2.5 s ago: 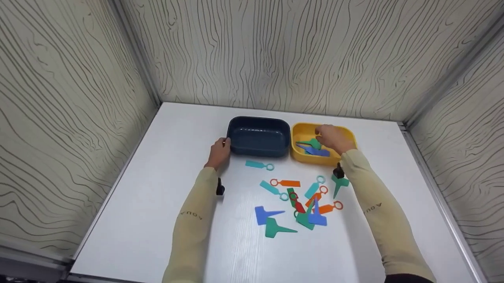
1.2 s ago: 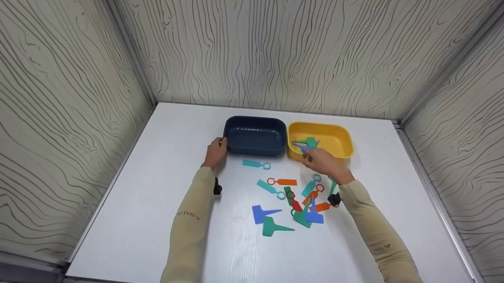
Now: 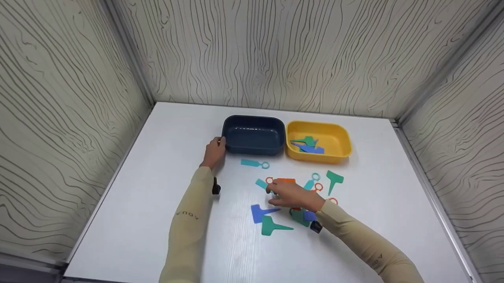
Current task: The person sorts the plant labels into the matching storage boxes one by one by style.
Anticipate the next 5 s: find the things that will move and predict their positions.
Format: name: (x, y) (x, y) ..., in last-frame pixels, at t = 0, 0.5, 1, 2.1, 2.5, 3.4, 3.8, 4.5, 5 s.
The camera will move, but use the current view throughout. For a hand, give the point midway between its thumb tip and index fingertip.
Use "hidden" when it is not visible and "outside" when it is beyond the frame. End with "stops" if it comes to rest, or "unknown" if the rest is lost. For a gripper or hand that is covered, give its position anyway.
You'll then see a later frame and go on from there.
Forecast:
blue T-shaped plant label: (260, 213) (260, 213) (257, 212) (255, 207) (259, 192) (296, 153) (301, 137) (302, 128) (297, 142)
right hand: (274, 205) (261, 216) (260, 218) (258, 211) (264, 201) (300, 160) (307, 146) (307, 136) (312, 139)

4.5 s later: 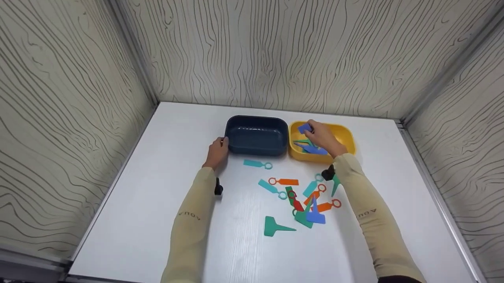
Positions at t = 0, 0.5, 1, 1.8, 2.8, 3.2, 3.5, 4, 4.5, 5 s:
blue T-shaped plant label: (306, 128) (300, 143) stops
right hand: (310, 137) (316, 139) (313, 145) (293, 177) (276, 217) (272, 238) (273, 239) (272, 236) (270, 234) (276, 235)

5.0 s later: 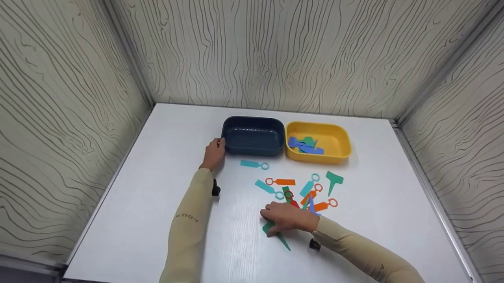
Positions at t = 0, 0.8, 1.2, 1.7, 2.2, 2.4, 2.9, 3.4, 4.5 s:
green T-shaped plant label: (272, 230) (278, 201) (288, 176) (297, 161) (305, 147) (308, 146) (321, 133) (325, 131) (316, 149)
right hand: (273, 235) (278, 206) (290, 182) (301, 166) (311, 153) (315, 149) (329, 136) (334, 133) (323, 143)

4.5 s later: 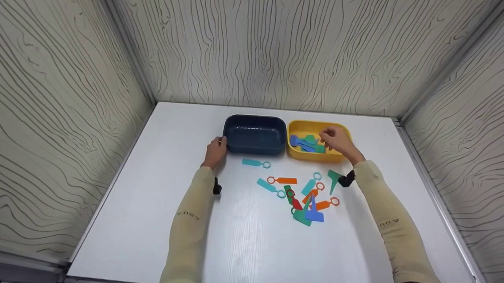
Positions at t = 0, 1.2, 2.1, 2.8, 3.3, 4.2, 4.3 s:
green T-shaped plant label: (302, 216) (302, 216) (302, 216) (301, 218) (299, 214) (300, 167) (302, 163)
right hand: (325, 142) (302, 184) (300, 212) (300, 219) (300, 214) (307, 169) (311, 164)

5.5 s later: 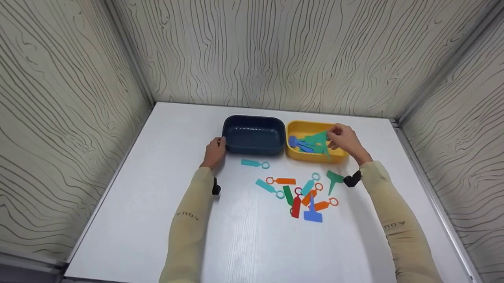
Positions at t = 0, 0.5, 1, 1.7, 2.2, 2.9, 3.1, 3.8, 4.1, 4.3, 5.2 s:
green T-shaped plant label: (321, 140) (329, 133) (328, 145) stops
blue T-shaped plant label: (313, 215) (313, 215) (313, 215) (313, 215) (313, 215) (313, 215) (313, 215) (313, 214) (313, 215) (314, 214) (326, 208)
right hand: (332, 141) (342, 135) (342, 136) (327, 153) (319, 167) (316, 193) (316, 196) (313, 199) stops

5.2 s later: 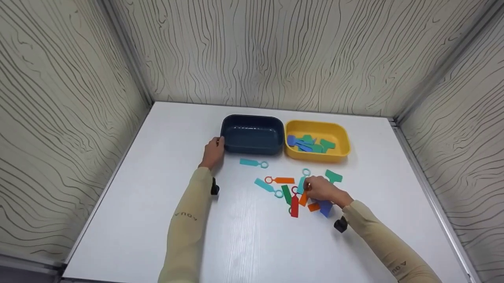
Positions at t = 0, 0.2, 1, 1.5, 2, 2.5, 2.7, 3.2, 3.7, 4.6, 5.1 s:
blue T-shaped plant label: (324, 207) (325, 206) (325, 180) (331, 155) (328, 140) (329, 149) stops
right hand: (311, 199) (312, 198) (323, 168) (334, 142) (338, 135) (341, 136) (341, 137) (340, 144) (337, 164) (336, 180) (336, 182)

